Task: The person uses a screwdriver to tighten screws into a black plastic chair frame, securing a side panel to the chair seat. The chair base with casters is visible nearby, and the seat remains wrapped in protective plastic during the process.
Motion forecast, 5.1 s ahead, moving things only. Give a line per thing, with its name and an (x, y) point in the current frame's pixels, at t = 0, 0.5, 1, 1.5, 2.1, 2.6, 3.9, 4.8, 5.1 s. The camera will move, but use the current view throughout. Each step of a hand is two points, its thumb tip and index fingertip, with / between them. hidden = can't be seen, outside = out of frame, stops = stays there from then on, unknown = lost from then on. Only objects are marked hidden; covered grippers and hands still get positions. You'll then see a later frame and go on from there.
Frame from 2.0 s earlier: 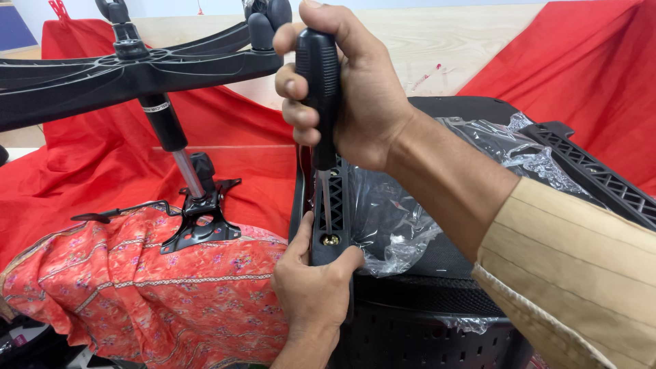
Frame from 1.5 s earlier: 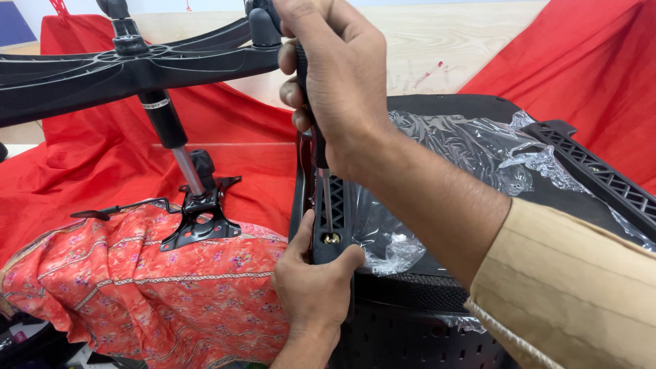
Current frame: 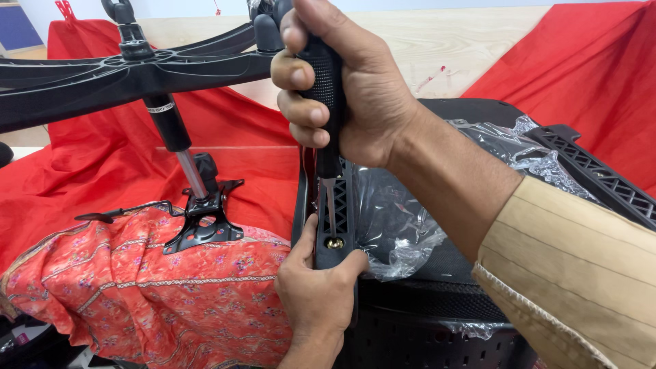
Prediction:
right hand: outside/(298, 44) (334, 1)/(324, 43) (318, 7)/(300, 47) outside/(313, 50) outside/(284, 34) (299, 16)/(301, 46) (337, 11)/(314, 25) (339, 24)/(316, 26) (323, 31)/(327, 40)

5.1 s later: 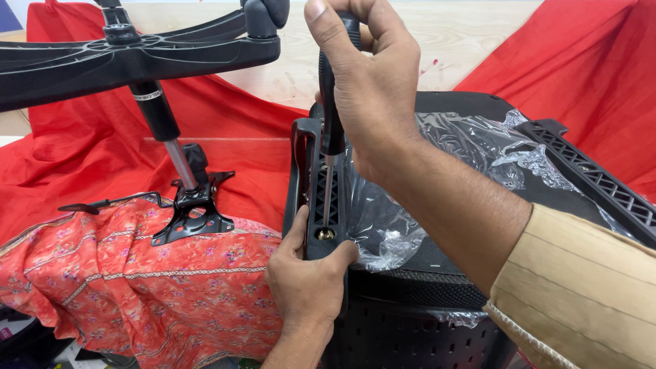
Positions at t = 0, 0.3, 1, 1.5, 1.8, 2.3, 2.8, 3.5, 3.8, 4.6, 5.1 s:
black-handled screwdriver: (332, 123) (331, 122) (331, 123) (321, 123) (319, 122) (317, 123) (333, 123) (335, 127) (324, 125) (315, 125) (329, 124)
right hand: (317, 15)/(321, 25) (334, 8)/(317, 15) (329, 7)/(314, 11) (334, 7)/(303, 12) (326, 3)/(296, 10) outside/(281, 15) (356, 15)/(325, 20) outside/(335, 25) outside/(287, 37) outside/(277, 57) outside/(304, 35)

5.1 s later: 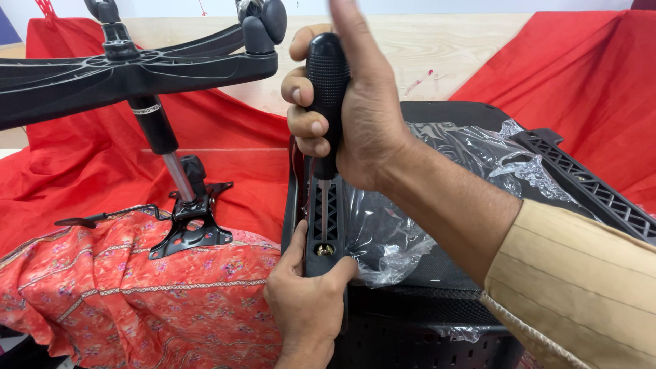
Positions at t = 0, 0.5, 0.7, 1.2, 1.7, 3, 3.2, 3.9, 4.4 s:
black-handled screwdriver: (326, 141) (330, 141) (321, 145) (317, 141) (327, 144) (317, 142) (309, 142) (319, 142) (316, 143)
right hand: outside/(301, 56) (368, 7)/(333, 54) outside/(284, 65) outside/(280, 64) (330, 15)/(319, 56) (336, 10)/(308, 47) (295, 11)/(296, 57) (335, 10)/(320, 33) (298, 19)/(284, 56)

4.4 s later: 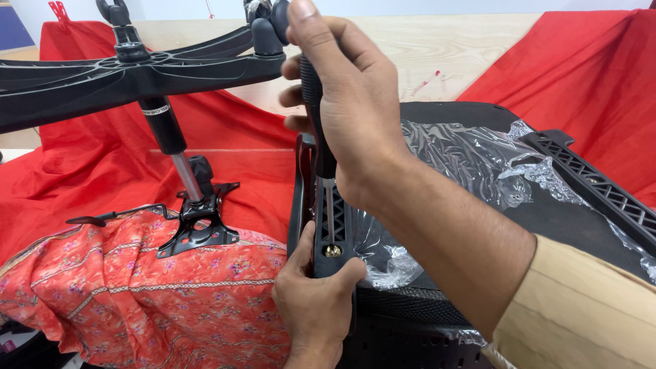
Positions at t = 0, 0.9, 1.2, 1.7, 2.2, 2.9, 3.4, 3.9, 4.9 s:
black-handled screwdriver: (323, 144) (309, 144) (312, 144) (320, 145) stops
right hand: (306, 22)/(292, 58) (300, 23)/(276, 51) outside/(278, 38) (319, 34)/(287, 39) (310, 28)/(296, 49) (334, 8)/(305, 35) (352, 24)/(317, 25) (328, 37)/(300, 41) (351, 20)/(305, 59)

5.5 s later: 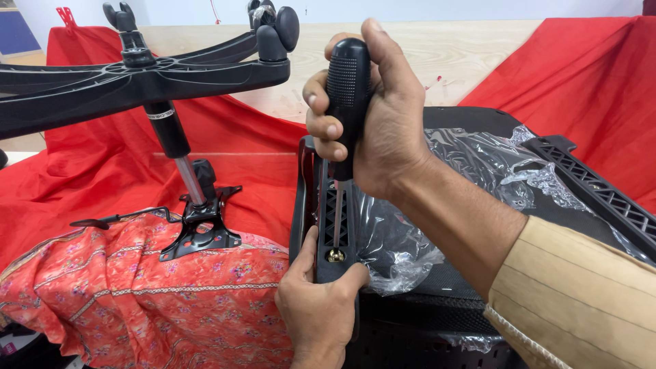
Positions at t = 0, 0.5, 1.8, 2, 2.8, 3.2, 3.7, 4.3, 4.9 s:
black-handled screwdriver: (345, 147) (345, 147) (331, 148) (331, 146) (342, 145) (338, 147) (338, 148) (339, 147) (343, 143)
right hand: (375, 17)/(330, 57) (381, 22)/(325, 53) (320, 34)/(314, 53) (340, 37)/(311, 53) (380, 38)/(325, 55) (362, 26)/(330, 79) (350, 27)/(324, 70) (390, 2)/(316, 68) (372, 13)/(303, 52)

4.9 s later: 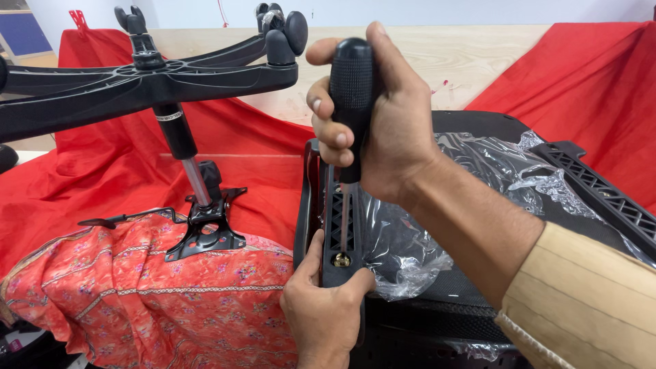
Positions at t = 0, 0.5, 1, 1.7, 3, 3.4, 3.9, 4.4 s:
black-handled screwdriver: (350, 148) (406, 222) (401, 246) (405, 253) (459, 247) (451, 248) (420, 231) (439, 231)
brass screw: (341, 260) (340, 259) hidden hidden (371, 239) (354, 226) (356, 222) (365, 220)
left hand: (366, 271)/(320, 230) (363, 265)/(324, 223) (369, 268)/(323, 226) (369, 273)/(337, 228) (360, 261)/(317, 228) (361, 262)/(314, 231) (362, 263)/(326, 232) (364, 265)/(341, 224)
right hand: (379, 19)/(311, 57) (342, 225)/(338, 225) (337, 265)/(355, 256) (340, 266)/(360, 259) (382, 251)/(384, 240) (374, 240)/(369, 228) (363, 233)/(368, 226) (364, 237)/(370, 229)

